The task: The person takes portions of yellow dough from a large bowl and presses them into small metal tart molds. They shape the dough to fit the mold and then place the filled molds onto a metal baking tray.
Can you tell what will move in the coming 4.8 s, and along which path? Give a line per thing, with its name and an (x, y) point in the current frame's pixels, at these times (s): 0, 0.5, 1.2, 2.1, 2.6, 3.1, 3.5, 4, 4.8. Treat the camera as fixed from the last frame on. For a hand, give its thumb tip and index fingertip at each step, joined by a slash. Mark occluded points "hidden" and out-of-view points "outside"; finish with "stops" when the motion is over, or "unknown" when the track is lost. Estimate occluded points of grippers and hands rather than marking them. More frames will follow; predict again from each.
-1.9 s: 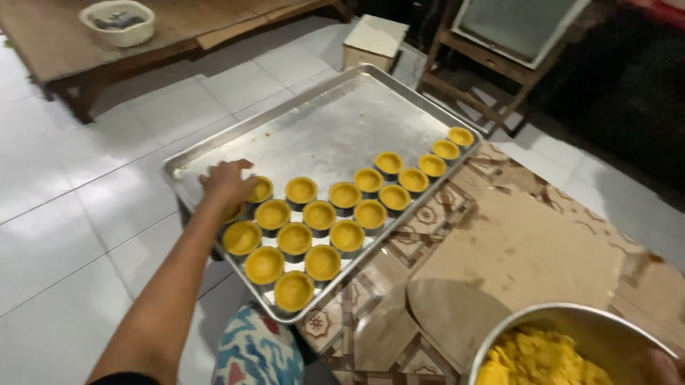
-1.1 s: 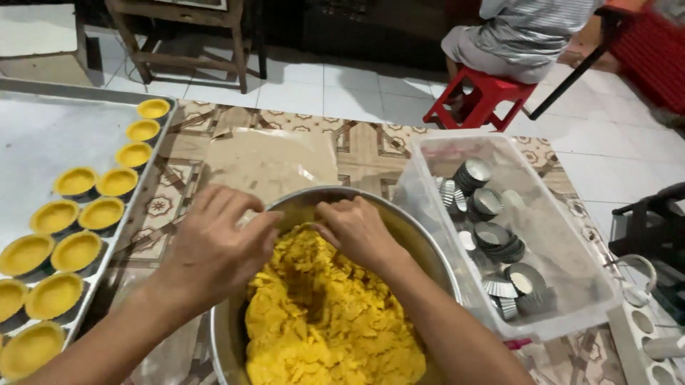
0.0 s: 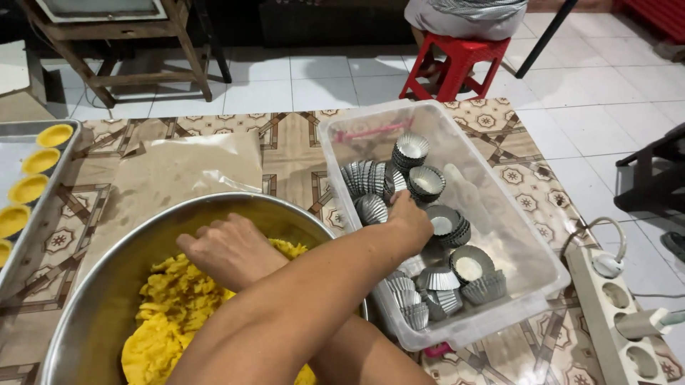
small fluted metal tart mold: hidden hidden (430, 215) (126, 267) (137, 261) (149, 261) (143, 268) (156, 279) (156, 270)
small portion of yellow dough: hidden hidden hidden hidden (201, 258) (144, 256) (144, 264) (152, 276) (154, 268)
left hand: (410, 234)/(409, 233) (419, 272)/(415, 256) (425, 235)/(428, 230) (109, 239)/(140, 248) (116, 244)/(149, 250) (116, 237)/(162, 244) (141, 305)/(143, 248) (145, 312)/(156, 252) (155, 290)/(151, 266)
right hand: (204, 252)/(200, 253) (202, 251)/(202, 249) (199, 251)/(199, 239) (229, 288)/(209, 257) (215, 280)/(213, 271) (152, 256)/(154, 242) (147, 275)/(154, 228) (130, 289)/(147, 266) (162, 264)/(168, 256)

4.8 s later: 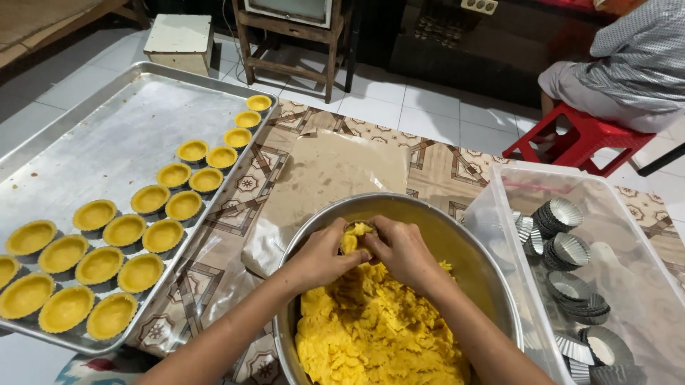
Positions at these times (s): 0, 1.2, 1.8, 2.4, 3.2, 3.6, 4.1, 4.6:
left hand: (368, 257)/(350, 236) (363, 254)/(354, 238) (352, 246)/(354, 233) (356, 250)/(350, 241) (357, 246)/(353, 227) (363, 208)/(349, 223) (355, 216)/(356, 231) (358, 227)/(358, 236)
right hand: (363, 238)/(361, 233) (362, 247)/(358, 238) (358, 243)/(354, 238) (351, 247)/(356, 240) (347, 244)/(354, 227) (351, 243)/(349, 232) (355, 235)/(357, 221) (364, 240)/(352, 220)

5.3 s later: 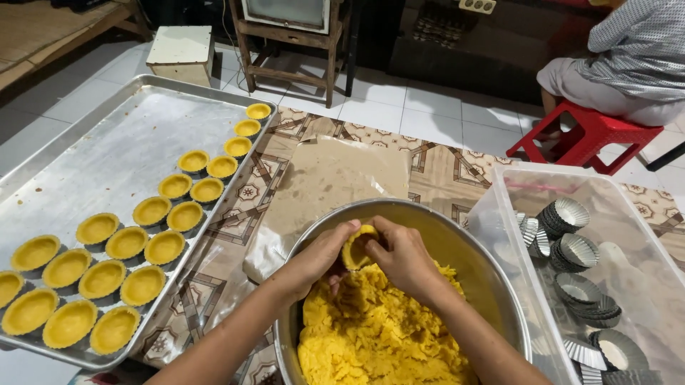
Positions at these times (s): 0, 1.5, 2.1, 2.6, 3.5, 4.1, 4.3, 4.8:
left hand: (361, 221)/(366, 234) (361, 217)/(380, 245) (357, 225)/(378, 236) (361, 222)/(366, 236) (360, 219)/(371, 222) (373, 215)/(375, 240) (375, 222)/(370, 251) (361, 221)/(361, 245)

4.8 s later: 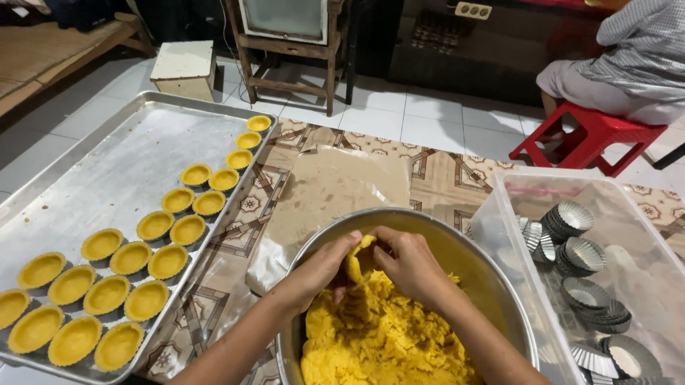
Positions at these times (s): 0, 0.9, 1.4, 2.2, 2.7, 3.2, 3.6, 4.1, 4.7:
left hand: (359, 231)/(361, 255) (369, 230)/(368, 260) (365, 230)/(366, 251) (357, 229)/(363, 235) (353, 236)/(372, 248) (350, 227)/(358, 254) (360, 225)/(366, 256) (358, 228)/(360, 257) (363, 228)/(357, 245)
right hand: (372, 255)/(365, 257) (367, 262)/(363, 257) (367, 260)/(359, 257) (370, 251)/(362, 251) (362, 252)/(358, 253) (358, 253)/(355, 255) (356, 256)/(356, 247) (365, 247)/(364, 242) (366, 253)/(357, 248)

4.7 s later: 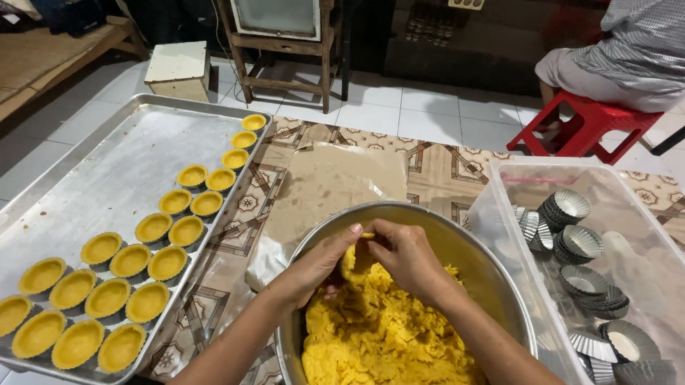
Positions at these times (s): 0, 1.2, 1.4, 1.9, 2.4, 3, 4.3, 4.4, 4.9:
left hand: (360, 222)/(356, 240) (359, 223)/(373, 247) (355, 224)/(358, 229) (352, 227)/(357, 243) (349, 227)/(357, 238) (348, 227)/(361, 231) (354, 222)/(373, 230) stops

